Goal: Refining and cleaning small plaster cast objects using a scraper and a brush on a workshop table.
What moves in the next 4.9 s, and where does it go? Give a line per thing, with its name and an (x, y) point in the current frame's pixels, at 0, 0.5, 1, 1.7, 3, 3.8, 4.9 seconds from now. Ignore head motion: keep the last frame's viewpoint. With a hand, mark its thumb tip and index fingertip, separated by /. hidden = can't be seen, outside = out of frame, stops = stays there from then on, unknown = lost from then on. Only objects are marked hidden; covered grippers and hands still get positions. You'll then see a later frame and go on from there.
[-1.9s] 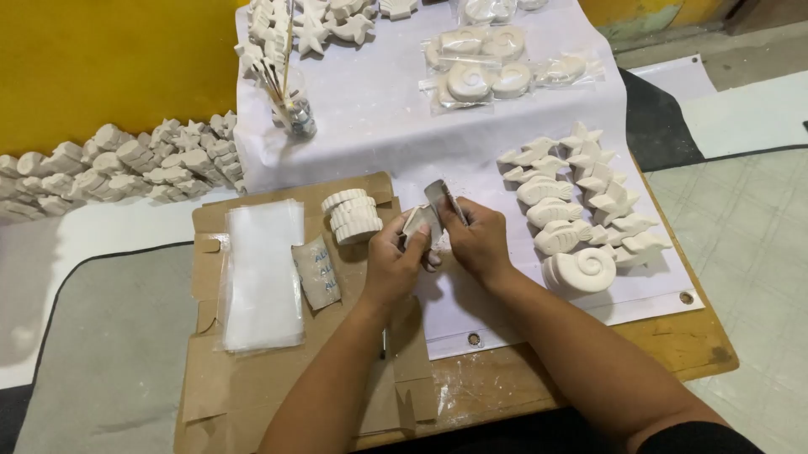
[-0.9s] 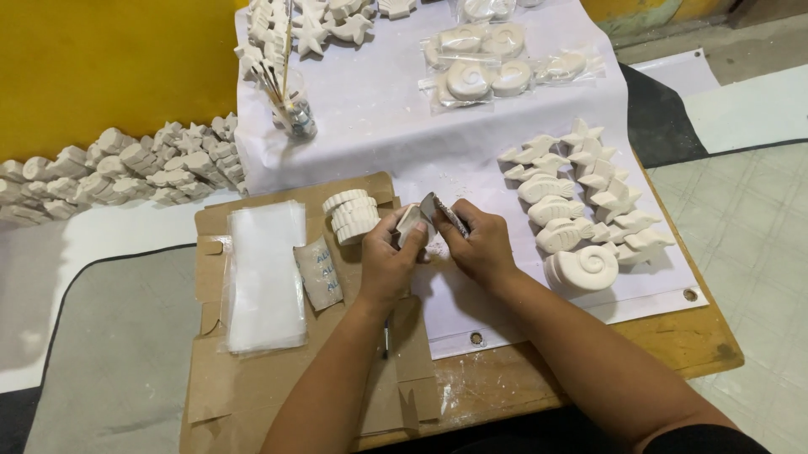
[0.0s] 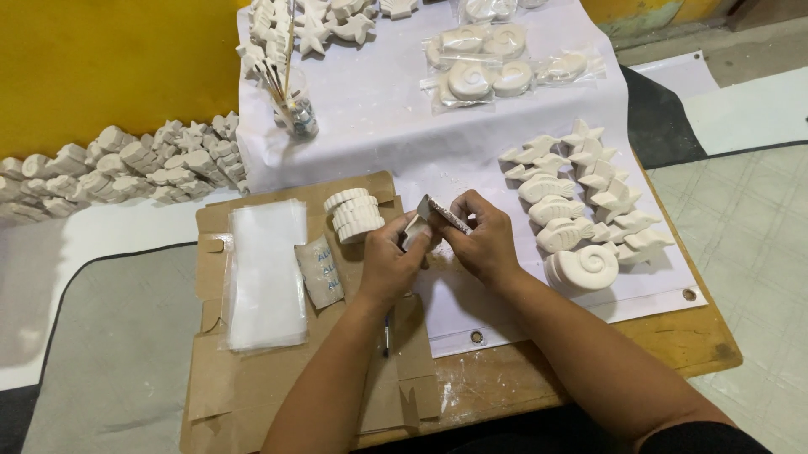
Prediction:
white plaster scallop shell cast: (415, 230) (412, 226) (412, 231) (411, 226) (420, 223) (433, 228) (424, 224)
folded grey sandpaper scraper: (441, 212) (441, 215) (438, 218) (454, 202) (442, 209) stops
right hand: (433, 220)/(455, 221) (437, 225)/(452, 223) (432, 228)/(451, 228) (455, 200)/(466, 211) (441, 213)/(458, 216) (448, 210)/(463, 213) (440, 214)/(457, 218)

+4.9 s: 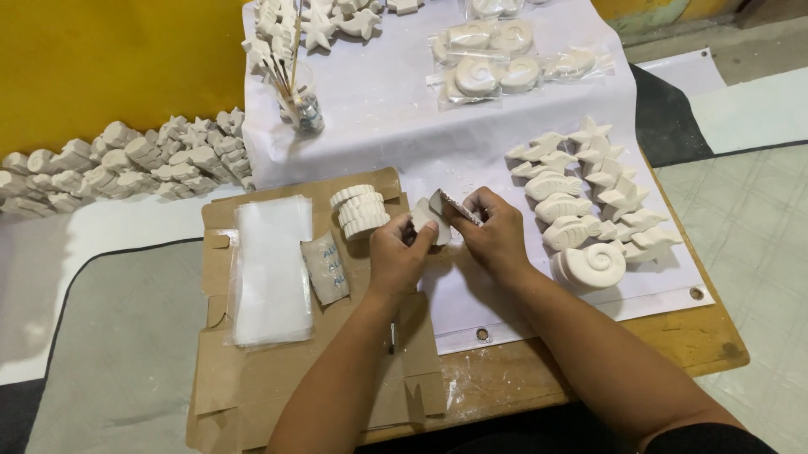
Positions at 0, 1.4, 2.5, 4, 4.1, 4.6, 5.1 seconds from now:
folded grey sandpaper scraper: (452, 207) (449, 205) (446, 210) (467, 193) (457, 200) (456, 202) (453, 208)
left hand: (435, 224)/(435, 225) (438, 220)/(430, 219) (434, 223)/(425, 221) (439, 222)/(433, 220) (439, 224)/(432, 214) (451, 236)/(443, 209) (451, 235)/(442, 208)
right hand: (446, 211)/(464, 215) (445, 208)/(465, 219) (441, 214)/(462, 221) (469, 188)/(480, 206) (455, 198)/(472, 214) (455, 205)/(471, 212) (456, 216)/(470, 218)

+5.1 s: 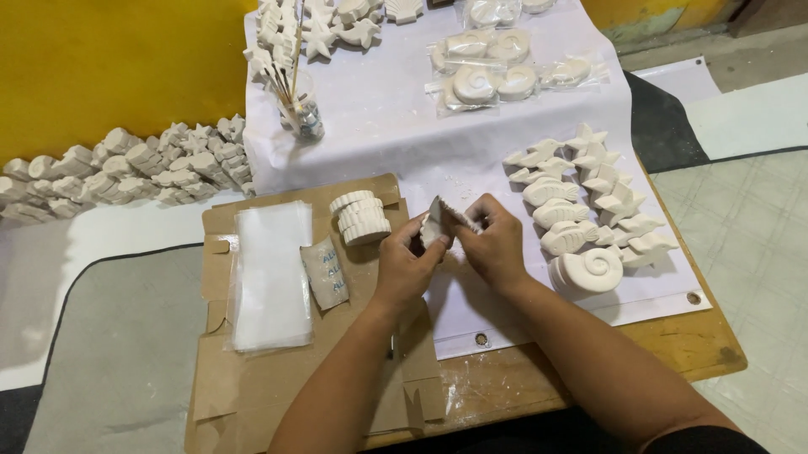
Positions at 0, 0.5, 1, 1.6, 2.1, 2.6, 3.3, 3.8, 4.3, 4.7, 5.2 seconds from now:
white plaster scallop shell cast: (434, 231) (435, 228) (435, 228) (440, 232) (441, 227) (440, 226) (418, 222) (415, 223) (424, 235) (420, 233) (427, 236)
folded grey sandpaper scraper: (451, 213) (453, 214) (453, 214) (456, 210) (450, 223) (445, 226) (465, 202) (450, 215) stops
left hand: (449, 240)/(440, 213) (448, 237)/(440, 211) (450, 235)/(440, 206) (453, 251)/(442, 216) (445, 253)/(448, 236) (445, 251)/(447, 240) (436, 224)/(428, 219) (436, 229)/(427, 224) (443, 246)/(439, 231) (434, 246)/(435, 234) (443, 252)/(440, 234)
right hand: (454, 221)/(468, 223) (448, 221)/(468, 226) (447, 221)/(467, 224) (453, 215)/(471, 219) (444, 228)/(467, 229) (439, 229)/(461, 235) (461, 199)/(482, 216) (444, 217)/(468, 222) stops

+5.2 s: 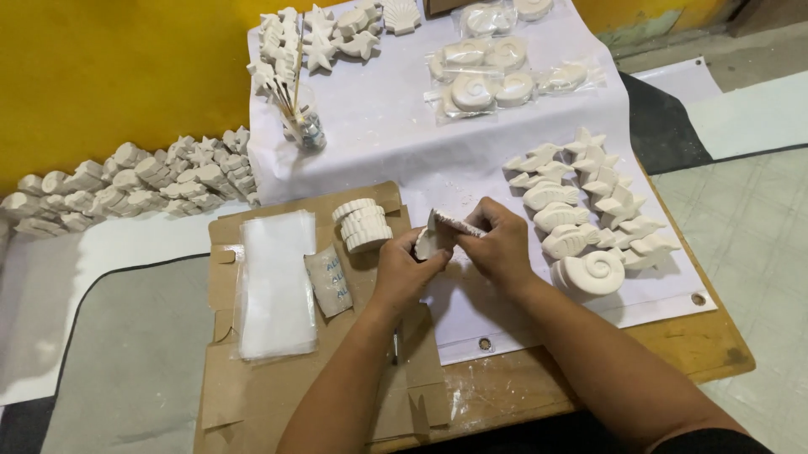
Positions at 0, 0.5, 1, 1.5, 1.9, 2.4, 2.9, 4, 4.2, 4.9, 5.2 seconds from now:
white plaster scallop shell cast: (428, 242) (430, 243) (433, 241) (431, 231) (438, 234) (438, 233) (441, 234) (437, 232) (440, 228) (431, 228) (426, 222)
folded grey sandpaper scraper: (452, 223) (447, 231) (443, 236) (464, 209) (452, 225) (456, 216) (462, 211) (457, 215) (448, 228) (474, 197) (458, 214)
left hand: (444, 257)/(441, 239) (444, 258)/(445, 242) (446, 258)/(444, 243) (445, 242)/(436, 223) (451, 252)/(447, 225) (453, 255)/(447, 226) (452, 252)/(443, 221) (452, 253)/(445, 225) (453, 249)/(444, 217) (441, 244)/(431, 217) (433, 236)/(422, 209)
right hand: (447, 227)/(470, 230) (445, 237)/(465, 236) (435, 240)/(458, 241) (457, 209)/(482, 218) (446, 233)/(469, 234) (454, 224)/(473, 228) (455, 216)/(477, 222) (455, 222)/(472, 226) (442, 232)/(463, 239) (470, 195)/(490, 210) (449, 216)/(474, 225)

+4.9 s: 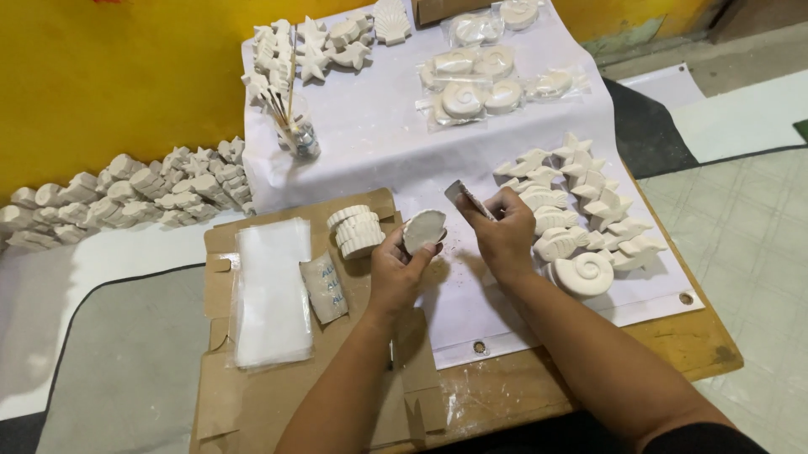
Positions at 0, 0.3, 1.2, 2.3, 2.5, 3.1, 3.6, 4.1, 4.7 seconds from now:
white plaster scallop shell cast: (424, 231) (419, 226) (420, 231) (416, 228) (428, 240) (421, 240) (402, 226) (406, 228) (412, 232)
folded grey sandpaper scraper: (466, 201) (450, 217) (447, 224) (450, 214) (449, 214) (444, 218) (471, 199) (442, 222) (444, 216)
left hand: (434, 247)/(424, 221) (426, 239)/(415, 213) (432, 241)/(422, 215) (423, 233)/(416, 213) (440, 246)/(435, 228) (433, 245)/(434, 241) (412, 230)/(405, 217) (424, 232)/(419, 222) (425, 233)/(420, 226)
right hand: (462, 198)/(482, 213) (442, 219)/(467, 227) (439, 229)/(462, 234) (449, 211)/(469, 226) (443, 217)/(466, 224) (438, 223)/(459, 223) (470, 196)/(479, 217) (432, 227)/(453, 229) (433, 220)/(455, 227)

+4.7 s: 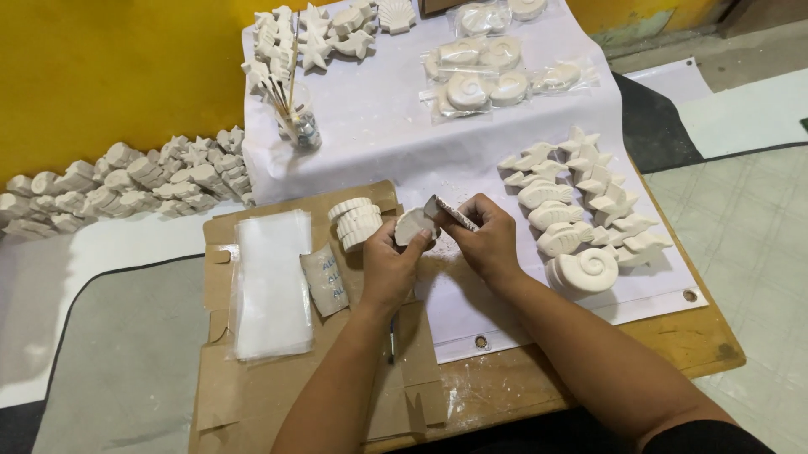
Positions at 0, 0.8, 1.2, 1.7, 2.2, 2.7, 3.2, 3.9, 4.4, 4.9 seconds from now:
white plaster scallop shell cast: (414, 228) (405, 225) (413, 222) (425, 226) (431, 228) (434, 229) (435, 234) (422, 220) (417, 215) (417, 214)
left hand: (427, 229)/(423, 222) (421, 226)/(409, 212) (428, 230)/(426, 218) (426, 232)/(428, 216) (433, 237)/(434, 216) (437, 248)/(436, 222) (435, 250)/(442, 232) (427, 233)/(422, 207) (424, 228)/(416, 202) (423, 226)/(415, 202)

